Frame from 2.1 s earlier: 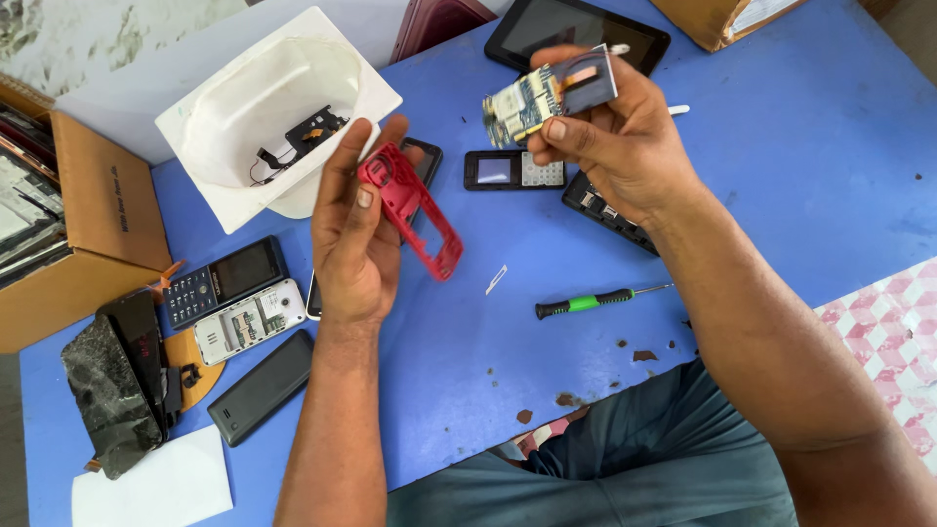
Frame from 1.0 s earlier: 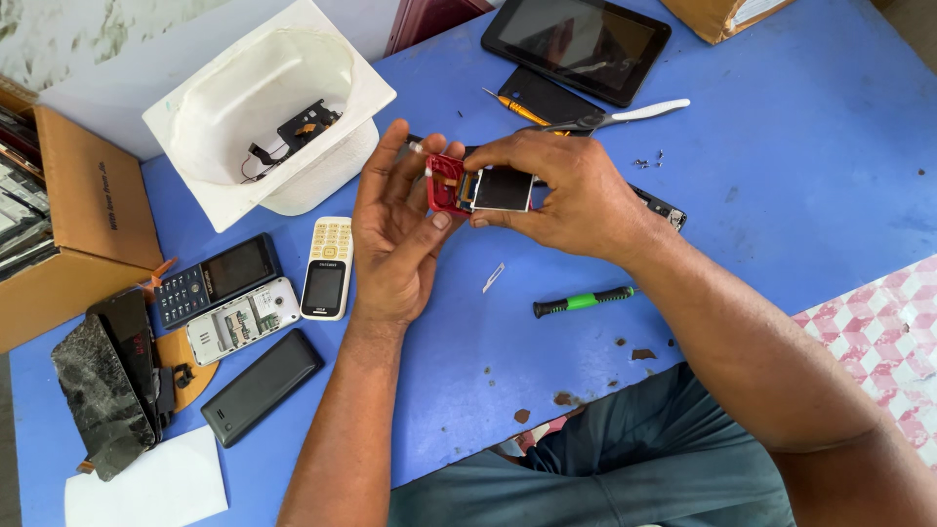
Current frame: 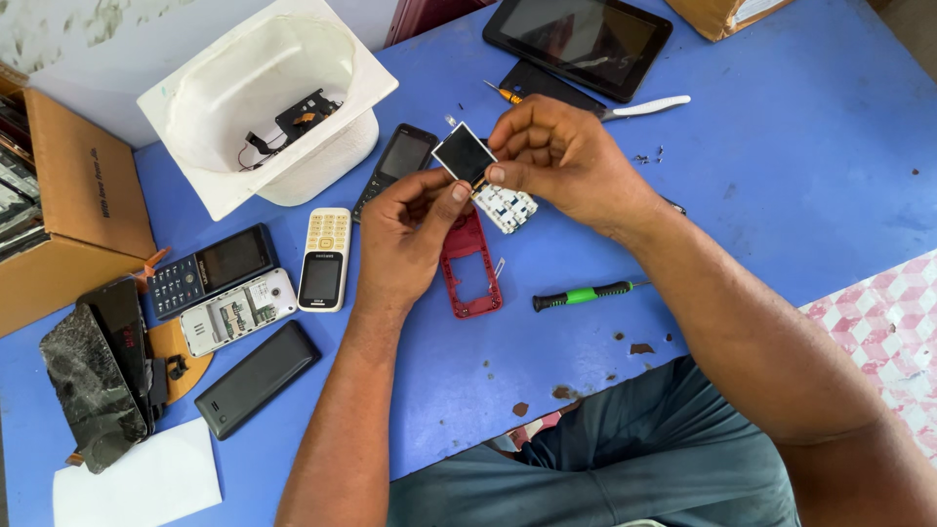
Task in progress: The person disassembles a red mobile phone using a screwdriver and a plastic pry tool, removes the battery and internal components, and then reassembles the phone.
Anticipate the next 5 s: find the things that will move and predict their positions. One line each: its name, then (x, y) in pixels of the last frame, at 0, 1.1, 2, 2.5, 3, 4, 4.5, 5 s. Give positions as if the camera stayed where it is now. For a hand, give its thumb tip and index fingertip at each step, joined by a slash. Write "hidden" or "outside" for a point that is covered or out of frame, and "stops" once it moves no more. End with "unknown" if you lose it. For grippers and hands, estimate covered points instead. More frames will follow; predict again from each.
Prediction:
red phone housing frame: (468, 261) (465, 265) (461, 265) (462, 266) (463, 250) (457, 194) stops
phone circuit board with screen: (485, 177) (466, 262) (463, 265) (465, 268) (466, 254) (462, 203) stops
left hand: (463, 190)/(466, 174) (454, 257)/(450, 258) (461, 354)/(434, 215) (464, 349)/(434, 214) (476, 329)/(431, 191) (471, 220)/(430, 147) (467, 214)/(438, 161) (473, 220)/(439, 162)
right hand: (493, 173)/(492, 146) (474, 245)/(449, 195) (473, 233)/(458, 215) (474, 242)/(461, 212) (470, 224)/(456, 181) (484, 192)/(468, 146) (480, 198)/(470, 145) (479, 171)/(473, 134)

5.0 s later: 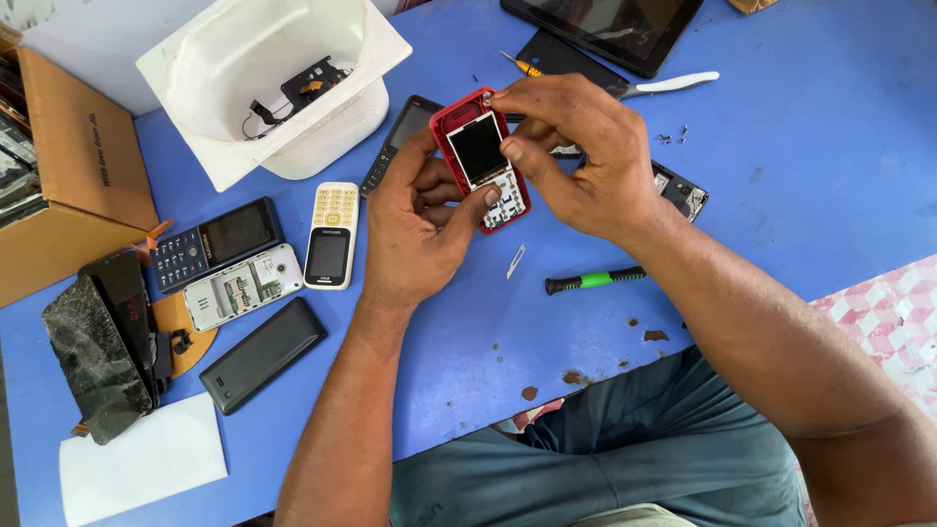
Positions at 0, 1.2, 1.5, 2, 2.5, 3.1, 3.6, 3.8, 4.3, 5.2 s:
red phone housing frame: (480, 160) (520, 176) (478, 150) (451, 140) (440, 141) (442, 155) (457, 147) (467, 145) (412, 131) (475, 208)
phone circuit board with screen: (486, 170) (527, 191) (485, 161) (455, 148) (443, 146) (445, 158) (462, 153) (471, 152) (416, 136) (473, 211)
black phone front cover with keypad: (528, 129) (528, 129) (528, 129) (528, 129) (528, 129) (528, 129) (528, 129) (528, 129) (528, 129) (548, 86)
left hand: (495, 193)/(462, 128) (529, 212)/(505, 143) (498, 182)/(453, 110) (473, 166)/(428, 98) (446, 155)/(418, 107) (451, 162)/(436, 123) (478, 170)/(434, 98) (492, 178)/(438, 96) (441, 158)/(379, 98) (466, 223)/(466, 181)
right hand: (507, 140)/(504, 97) (544, 145)/(539, 125) (522, 132)/(495, 101) (499, 177)/(483, 123) (504, 151)/(481, 122) (484, 210)/(475, 198) (500, 171)/(501, 112) (504, 167)/(503, 122) (568, 86)/(573, 53) (574, 68)/(575, 68)

